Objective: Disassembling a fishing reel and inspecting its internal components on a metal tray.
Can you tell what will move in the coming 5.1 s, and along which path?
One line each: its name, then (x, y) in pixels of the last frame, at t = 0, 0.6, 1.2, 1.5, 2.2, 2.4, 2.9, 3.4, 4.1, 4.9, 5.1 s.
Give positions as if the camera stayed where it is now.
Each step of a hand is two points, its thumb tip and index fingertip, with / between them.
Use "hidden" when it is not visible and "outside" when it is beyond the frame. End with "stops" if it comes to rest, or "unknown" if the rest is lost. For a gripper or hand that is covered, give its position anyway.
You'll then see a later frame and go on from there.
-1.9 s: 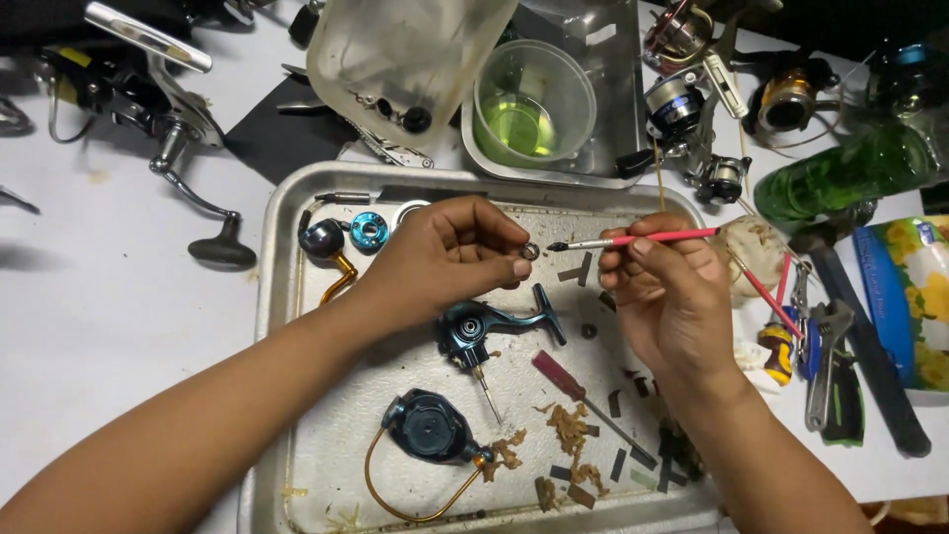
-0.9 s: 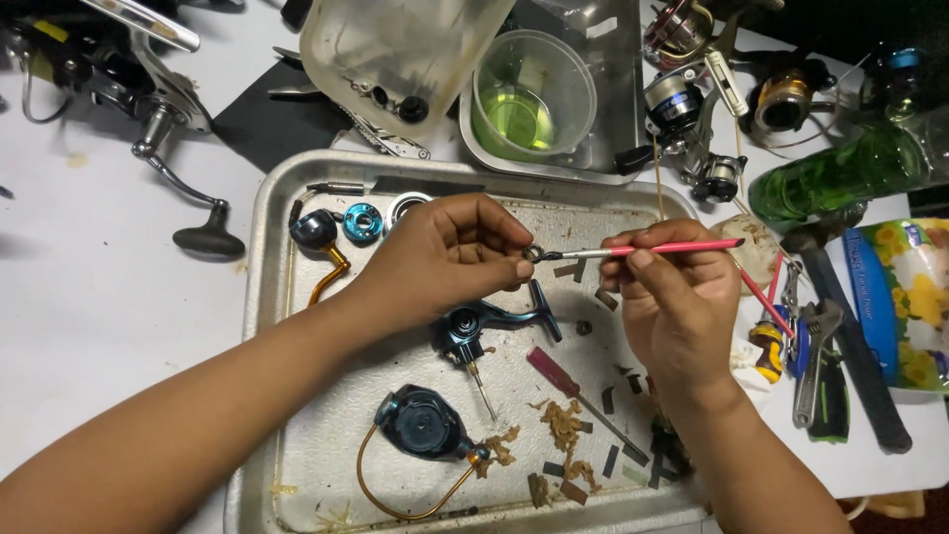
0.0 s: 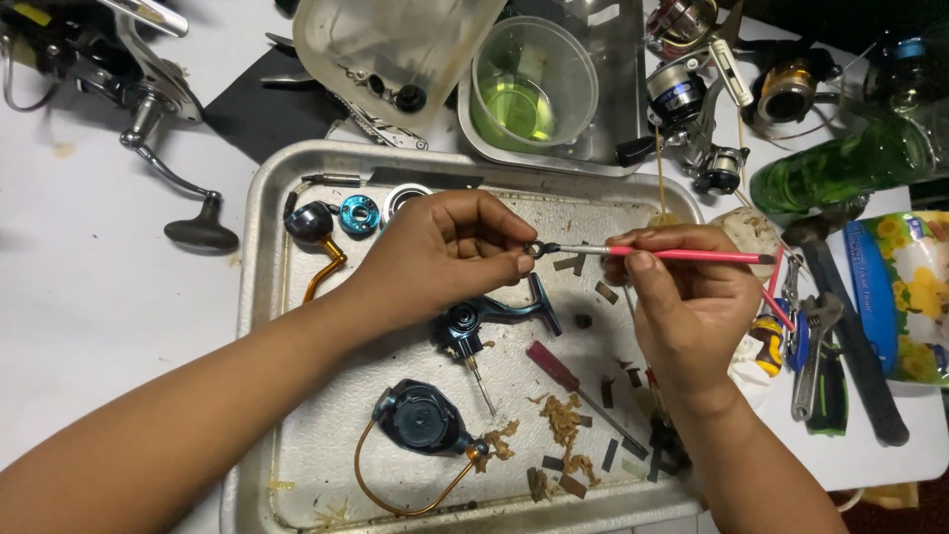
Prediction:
pink-handled small brush: (655, 254) (648, 296) (626, 324) (627, 323) (621, 321) (622, 328) (620, 318) (630, 266) (582, 271) (590, 261) (648, 252)
small metal ball bearing: (534, 249) (532, 247) (532, 248) (533, 250) (532, 249) (532, 245) (531, 251) (536, 264) (541, 307) (541, 293) (541, 285)
left hand: (522, 269)/(529, 233) (522, 265)/(528, 231) (519, 261)/(530, 232) (519, 263)/(529, 234) (516, 264)/(526, 233) (516, 262)/(522, 220) (526, 268)/(525, 235) (527, 275)/(535, 238) (520, 307)/(519, 237) (527, 296)/(535, 226) (529, 290)/(532, 218)
right hand: (630, 255)/(642, 251) (605, 290)/(623, 284) (591, 295)/(594, 307) (591, 292)/(592, 304) (585, 298)/(590, 307) (584, 303)/(587, 312) (592, 298)/(597, 297) (606, 274)/(605, 267) (546, 327)/(566, 281) (538, 304)/(571, 272) (592, 297)/(627, 253)

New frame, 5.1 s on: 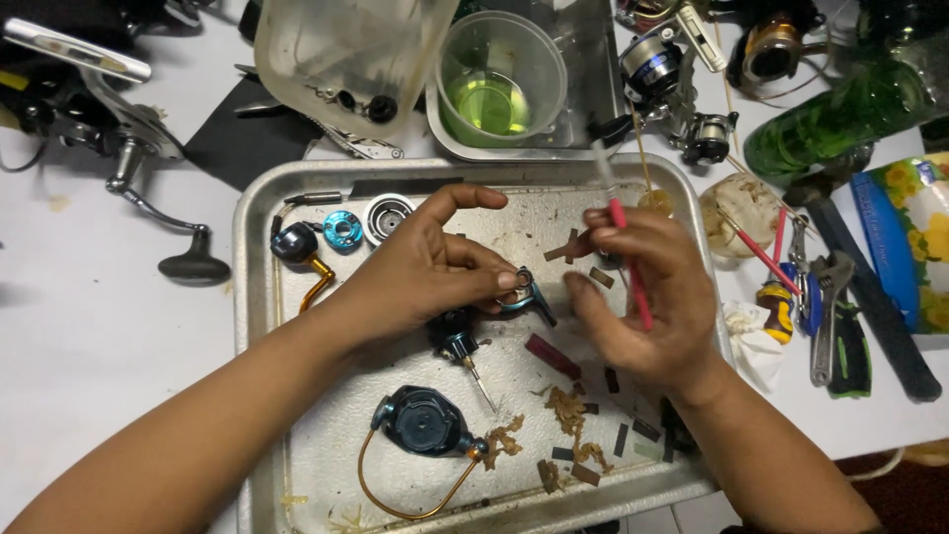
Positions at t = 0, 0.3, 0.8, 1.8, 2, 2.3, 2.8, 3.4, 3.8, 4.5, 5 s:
pink-handled small brush: (623, 234) (884, 174) (764, 199) (730, 200) (721, 201) (731, 195) (746, 190) (757, 190) (758, 189) (847, 191) (632, 233)
small metal ball bearing: (523, 279) (518, 278) (510, 277) (516, 278) (516, 279) (516, 278) (515, 274) (517, 274) (518, 273) (521, 263) (522, 258)
small cap of amber grease: (655, 203) (655, 203) (655, 203) (657, 209) (657, 209) (655, 208) (673, 207) (683, 207) (678, 211) (655, 204) (655, 204)
left hand: (510, 285)/(509, 213) (508, 285)/(500, 219) (498, 289)/(490, 217) (504, 289)/(497, 216) (503, 289)/(495, 216) (504, 289)/(495, 216) (504, 286)/(494, 213) (503, 287)/(497, 216) (505, 286)/(500, 215) (510, 274)/(502, 211) (511, 267)/(503, 201)
right hand: (574, 285)/(601, 238) (875, 179)/(876, 154) (744, 188)/(732, 192) (713, 192)/(710, 195) (702, 197)/(700, 196) (714, 185)/(711, 193) (739, 181)/(729, 177) (751, 178)/(743, 177) (751, 177)/(746, 171) (877, 178)/(853, 179) (641, 231)/(634, 217)

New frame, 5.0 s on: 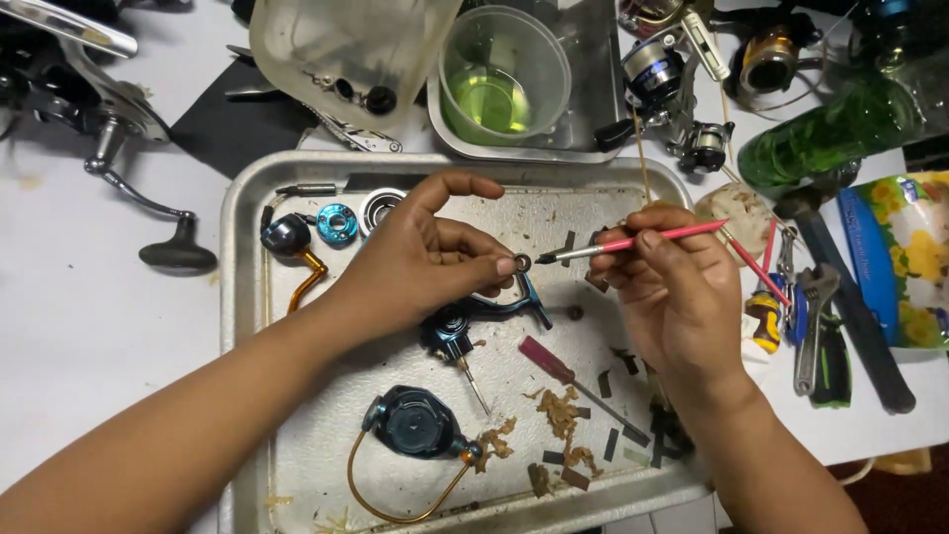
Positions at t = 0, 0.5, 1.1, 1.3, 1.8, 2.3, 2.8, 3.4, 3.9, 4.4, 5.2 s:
pink-handled small brush: (633, 242) (617, 238) (625, 238) (637, 242) (633, 246) (631, 247) (657, 265) (648, 282) (635, 306) (636, 308) (633, 336)
right hand: (643, 240)/(637, 225) (629, 231)/(622, 221) (633, 230)/(624, 223) (649, 231)/(639, 223) (635, 241)/(629, 233) (639, 250)/(636, 224) (658, 271)/(668, 246) (635, 281)/(643, 268) (616, 305)/(619, 289) (619, 302)/(618, 289) (614, 328)/(615, 319)

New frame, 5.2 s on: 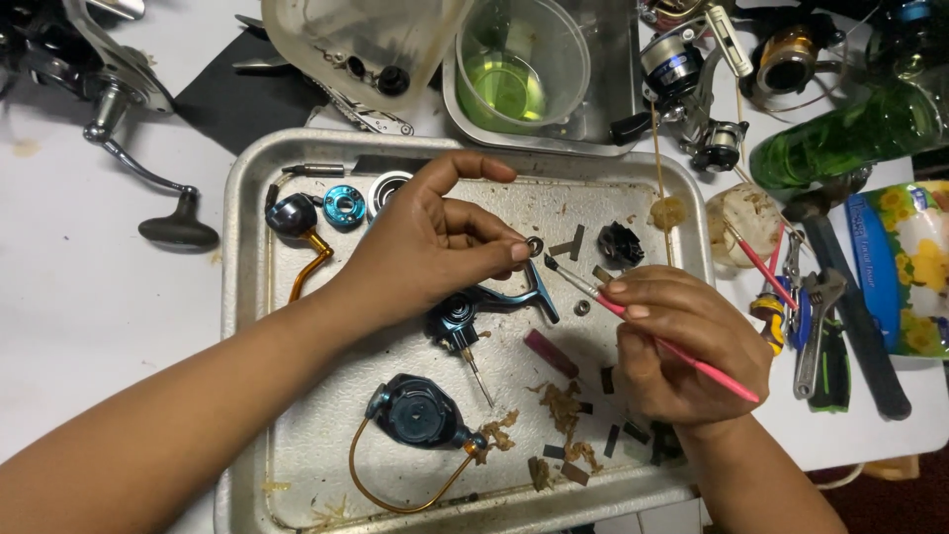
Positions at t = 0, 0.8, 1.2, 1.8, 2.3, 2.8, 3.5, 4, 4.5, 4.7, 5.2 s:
pink-handled small brush: (651, 331) (657, 315) (654, 316) (667, 256) (663, 247) (658, 242) (687, 287) (674, 294) stops
left hand: (523, 259)/(513, 186) (527, 267)/(518, 189) (531, 274)/(522, 189) (528, 273)/(505, 162) (527, 272)/(499, 153) (529, 273)/(499, 156) (530, 271)/(496, 146) stops
right hand: (631, 323)/(633, 313) (629, 309)/(634, 296) (620, 310)/(627, 297) (659, 254)/(658, 241) (659, 246)/(654, 232) (657, 248)/(659, 211) (662, 284)/(689, 262) (641, 292)/(664, 271) (647, 285)/(667, 268) (650, 280)/(672, 263) (643, 284)/(666, 266)

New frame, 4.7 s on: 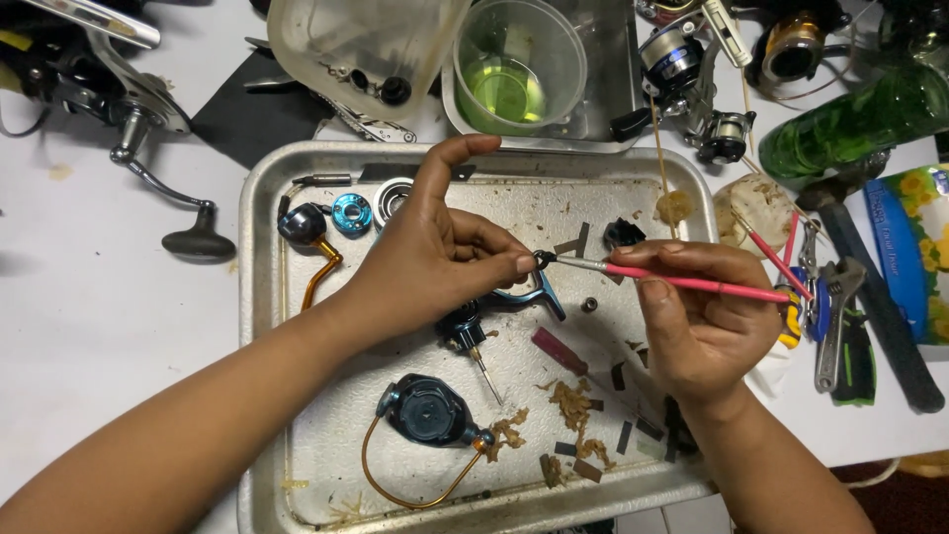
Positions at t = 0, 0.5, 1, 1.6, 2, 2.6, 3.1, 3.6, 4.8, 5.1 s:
pink-handled small brush: (666, 279) (662, 280) (715, 268) (873, 187) (739, 261) stops
small metal ball bearing: (540, 260) (539, 258) (540, 251) (538, 260) (532, 250) (543, 259) (548, 297) (552, 299) (659, 250) (661, 288)
dark teal reel body with shaft: (466, 320) (466, 320) (466, 320) (466, 320) (466, 320) (466, 320) (466, 320) (466, 320) (481, 321) (507, 289)
left hand: (530, 271)/(498, 151) (530, 270)/(498, 147) (529, 265)/(495, 145) (524, 270)/(499, 152) (515, 261)/(489, 146) (525, 270)/(501, 145) (528, 310)/(549, 217) (543, 326)/(572, 199) (482, 362)/(575, 291) (524, 345)/(562, 241)
right hand: (649, 275)/(671, 256) (642, 279)/(664, 260) (694, 265)/(729, 249) (822, 183)/(860, 156) (705, 268)/(699, 255) (695, 275)/(691, 267) (557, 298)/(554, 284) (565, 301)/(569, 295) (670, 263)/(671, 215) (663, 301)/(686, 258)

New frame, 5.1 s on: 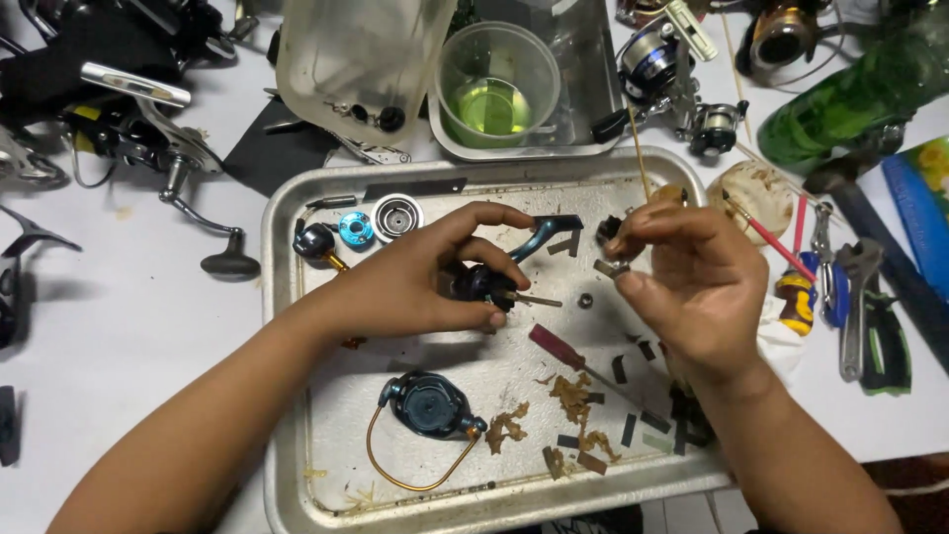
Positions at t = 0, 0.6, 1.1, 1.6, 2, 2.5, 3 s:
small metal ball bearing: (618, 266) (573, 282) (557, 286) (524, 295) (521, 296) (515, 296) (508, 301)
right hand: (622, 278)/(638, 236) (572, 297)/(593, 257) (554, 303)/(570, 260) (526, 305)/(537, 263) (527, 307)/(544, 253) (519, 304)/(539, 247) (530, 308)/(542, 274)

